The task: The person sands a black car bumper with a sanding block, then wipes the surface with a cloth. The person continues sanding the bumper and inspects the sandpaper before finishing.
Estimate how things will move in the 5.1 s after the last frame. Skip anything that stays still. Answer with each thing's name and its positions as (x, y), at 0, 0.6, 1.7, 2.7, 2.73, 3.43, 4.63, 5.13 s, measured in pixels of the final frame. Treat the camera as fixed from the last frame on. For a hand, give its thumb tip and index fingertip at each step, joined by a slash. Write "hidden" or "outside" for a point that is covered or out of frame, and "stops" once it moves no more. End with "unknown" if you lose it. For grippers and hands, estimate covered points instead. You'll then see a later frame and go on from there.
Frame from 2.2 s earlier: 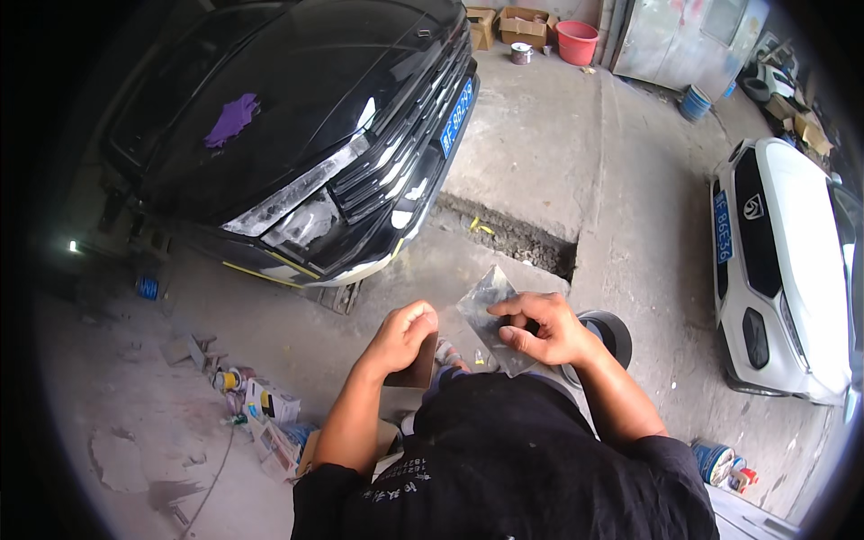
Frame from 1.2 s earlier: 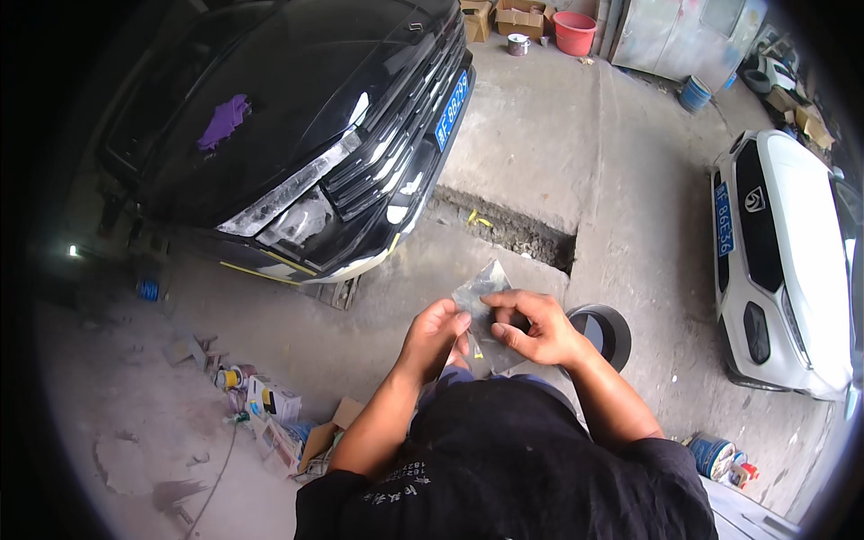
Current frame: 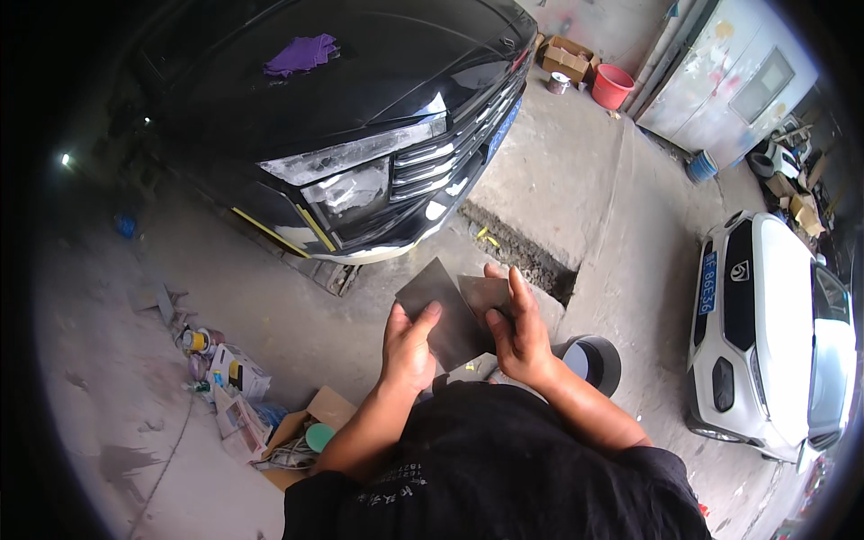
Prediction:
stained silver metal putty scraper: (486, 304) (445, 312) (508, 321) (590, 294) (589, 301) (580, 334) (550, 345) (500, 334)
dark metal putty scraper: (443, 313) (413, 316) (468, 316) (506, 316) (506, 315) (488, 346) (505, 374) (459, 366)
left hand: (435, 305)/(429, 280) (407, 309)/(400, 287) (468, 311)/(459, 295) (512, 310)/(501, 289) (510, 306)/(501, 287) (502, 286)/(502, 305) (524, 328)/(516, 321) (478, 314)/(478, 327)
right hand: (494, 315)/(513, 268) (459, 327)/(470, 285) (511, 340)/(522, 296) (604, 277)/(624, 236) (598, 291)/(616, 246) (585, 322)/(595, 276) (553, 333)/(561, 293) (565, 324)/(565, 297)

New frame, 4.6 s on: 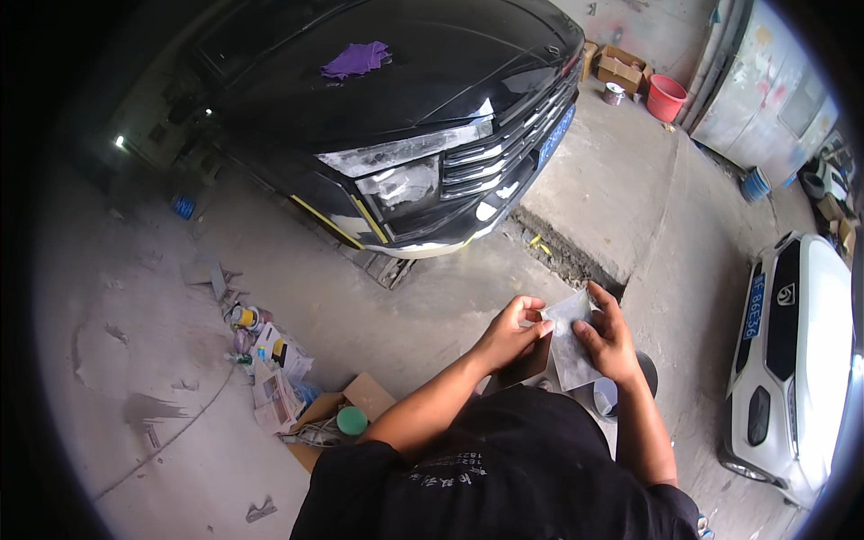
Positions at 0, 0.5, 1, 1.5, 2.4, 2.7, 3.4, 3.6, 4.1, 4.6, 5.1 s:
stained silver metal putty scraper: (572, 337) (524, 321) (529, 322) (530, 337) (507, 292) (490, 296) (509, 298) (507, 299) (512, 326) (515, 320) (513, 319)
dark metal putty scraper: (525, 362) (481, 349) (495, 361) (498, 371) (489, 333) (538, 310) (559, 313) (557, 315) (568, 290) (578, 292) (575, 296)
left hand: (548, 318)/(543, 311) (505, 300)/(504, 312) (507, 316)/(507, 314) (515, 326)/(513, 324) (476, 283)/(482, 288) (468, 283)/(475, 283) (514, 297)/(521, 277) (517, 299)/(515, 279) (532, 317)/(530, 291) (531, 317)/(528, 286) (525, 320)/(525, 286)
right hand: (576, 325)/(588, 287) (591, 319)/(594, 293) (584, 300)/(581, 277) (529, 323)/(524, 290) (505, 366)/(537, 293) (551, 316)/(591, 269) (566, 314)/(605, 273) (566, 316)/(604, 277) (583, 293)/(609, 253) (590, 296)/(609, 258) (586, 300)/(603, 262)

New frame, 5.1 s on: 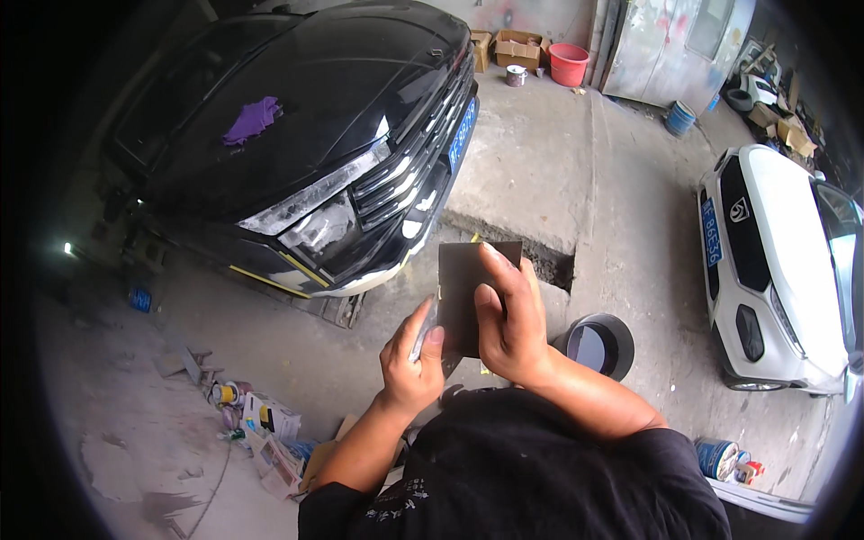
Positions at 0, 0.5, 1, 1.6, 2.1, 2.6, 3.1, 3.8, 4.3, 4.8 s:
stained silver metal putty scraper: (425, 332) (426, 320) (425, 327) (421, 325) (418, 324) (423, 332) (417, 334) (424, 359) (433, 338) (430, 328)
dark metal putty scraper: (470, 294) (469, 312) (462, 304) (453, 294) (454, 295) (454, 289) (444, 285) (429, 311) (458, 289) (467, 298)
left hand: (437, 330)/(428, 298) (434, 324)/(421, 293) (436, 323)/(426, 297) (433, 318)/(425, 293) (434, 317)/(424, 289) (435, 319)/(431, 297) (432, 321)/(432, 303) (419, 321)/(428, 313) (422, 326)/(428, 304) (392, 308)/(404, 297)
right hand: (487, 293)/(483, 254) (484, 306)/(475, 273) (475, 306)/(459, 272) (459, 300)/(447, 264) (464, 292)/(450, 258) (462, 295)/(448, 260) (460, 288)/(440, 254) (451, 315)/(421, 282) (465, 291)/(448, 258) (467, 279)/(467, 248)

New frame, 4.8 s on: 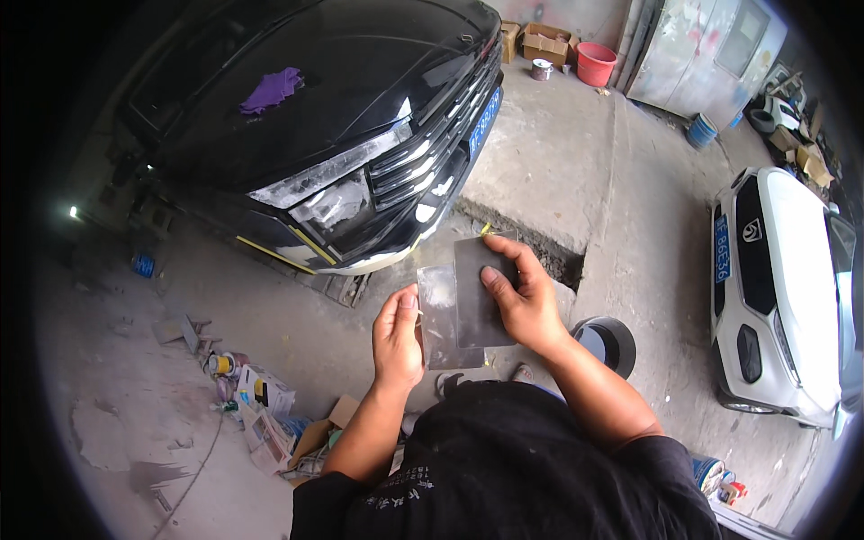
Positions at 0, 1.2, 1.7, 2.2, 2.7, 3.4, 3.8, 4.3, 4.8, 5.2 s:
stained silver metal putty scraper: (443, 319) (444, 308) (448, 303) (442, 298) (452, 348) (454, 349) (446, 331) (435, 308) (427, 298) (439, 313)
dark metal putty scraper: (485, 292) (483, 299) (478, 297) (479, 302) (467, 287) (478, 293) (482, 289) (470, 307) (472, 305) (470, 296)
left hand: (406, 296)/(418, 285) (438, 291)/(445, 270) (454, 308)/(452, 298) (447, 304)/(446, 286) (447, 310)/(447, 307) (450, 316)/(450, 304) (431, 305)/(442, 297) (450, 324)/(449, 307) (438, 317)/(443, 305) (450, 324)/(448, 300)
right hand: (486, 273)/(490, 240) (489, 289)/(488, 254) (485, 298)/(475, 266) (488, 298)/(479, 265) (480, 300)/(456, 262) (478, 300)/(469, 259) (486, 292)/(473, 256) (475, 312)/(462, 277) stops

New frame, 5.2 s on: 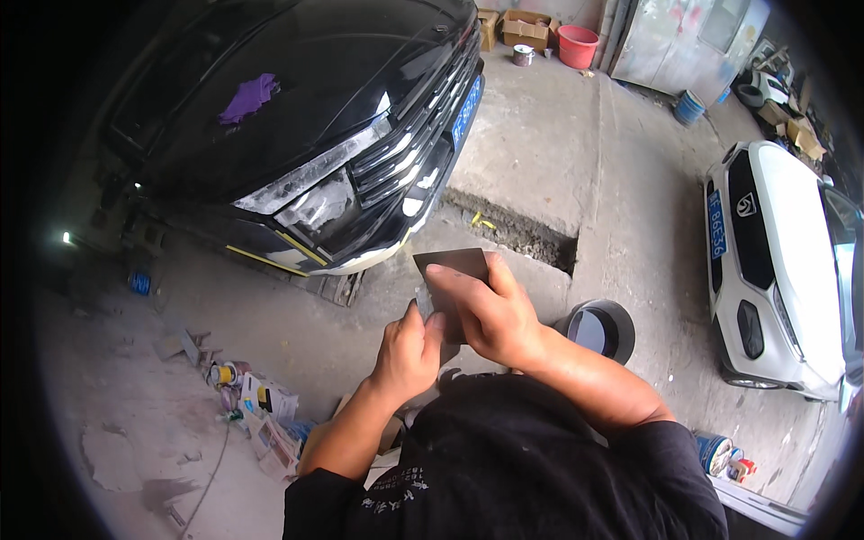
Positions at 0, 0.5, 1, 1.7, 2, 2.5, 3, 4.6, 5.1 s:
stained silver metal putty scraper: (424, 308) (417, 296) (444, 346) (394, 290) (447, 325) (407, 297) (437, 303) (372, 330) (403, 328)
dark metal putty scraper: (450, 289) (451, 298) (445, 270) (478, 309) (468, 247) (499, 308) (477, 346) (500, 288) (470, 302)
left hand: (436, 318)/(432, 294) (432, 311)/(428, 283) (436, 309)/(435, 295) (384, 280)/(384, 258) (437, 304)/(447, 279) (400, 286)/(397, 264) (436, 303)/(436, 282) (357, 292)/(389, 286) (372, 306)/(411, 286)
right hand: (457, 299)/(434, 270) (459, 305)/(433, 278) (458, 270)/(437, 237) (497, 307)/(487, 278) (467, 232)/(489, 169) (498, 301)/(506, 238) (461, 335)/(473, 269) (491, 283)/(488, 259) (464, 296)/(459, 262)

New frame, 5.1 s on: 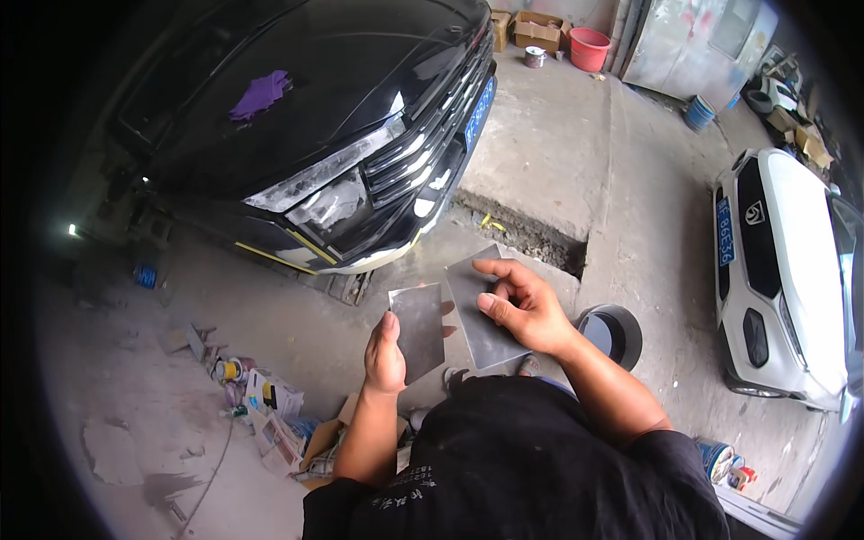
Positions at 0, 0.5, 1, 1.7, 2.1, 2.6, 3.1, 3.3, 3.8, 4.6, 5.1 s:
stained silver metal putty scraper: (419, 332) (422, 331) (430, 321) (432, 324) (435, 324) (454, 383) (455, 380) (455, 380) (452, 375) (439, 358) (385, 376)
dark metal putty scraper: (486, 308) (498, 293) (468, 287) (460, 302) (466, 301) (454, 299) (461, 292) (462, 294) (458, 283) (447, 279) (468, 312)
left hand: (388, 310)/(427, 290) (398, 310)/(425, 290) (445, 315)/(440, 299) (451, 325)/(450, 312) (450, 324)/(445, 314) (454, 334)/(453, 329) (454, 332)/(452, 324) (455, 331)/(451, 326) (454, 334)/(447, 326) (435, 325)/(427, 335) (365, 326)/(380, 349)
right hand: (481, 302)/(476, 268) (490, 282)/(486, 247) (464, 308)/(464, 273) (463, 325)/(445, 300) (462, 323)/(452, 295) (467, 324)/(444, 299) (466, 320)/(448, 288) (465, 323)/(449, 288) (461, 293)/(454, 261) (451, 319)/(434, 284) (472, 314)/(459, 292)

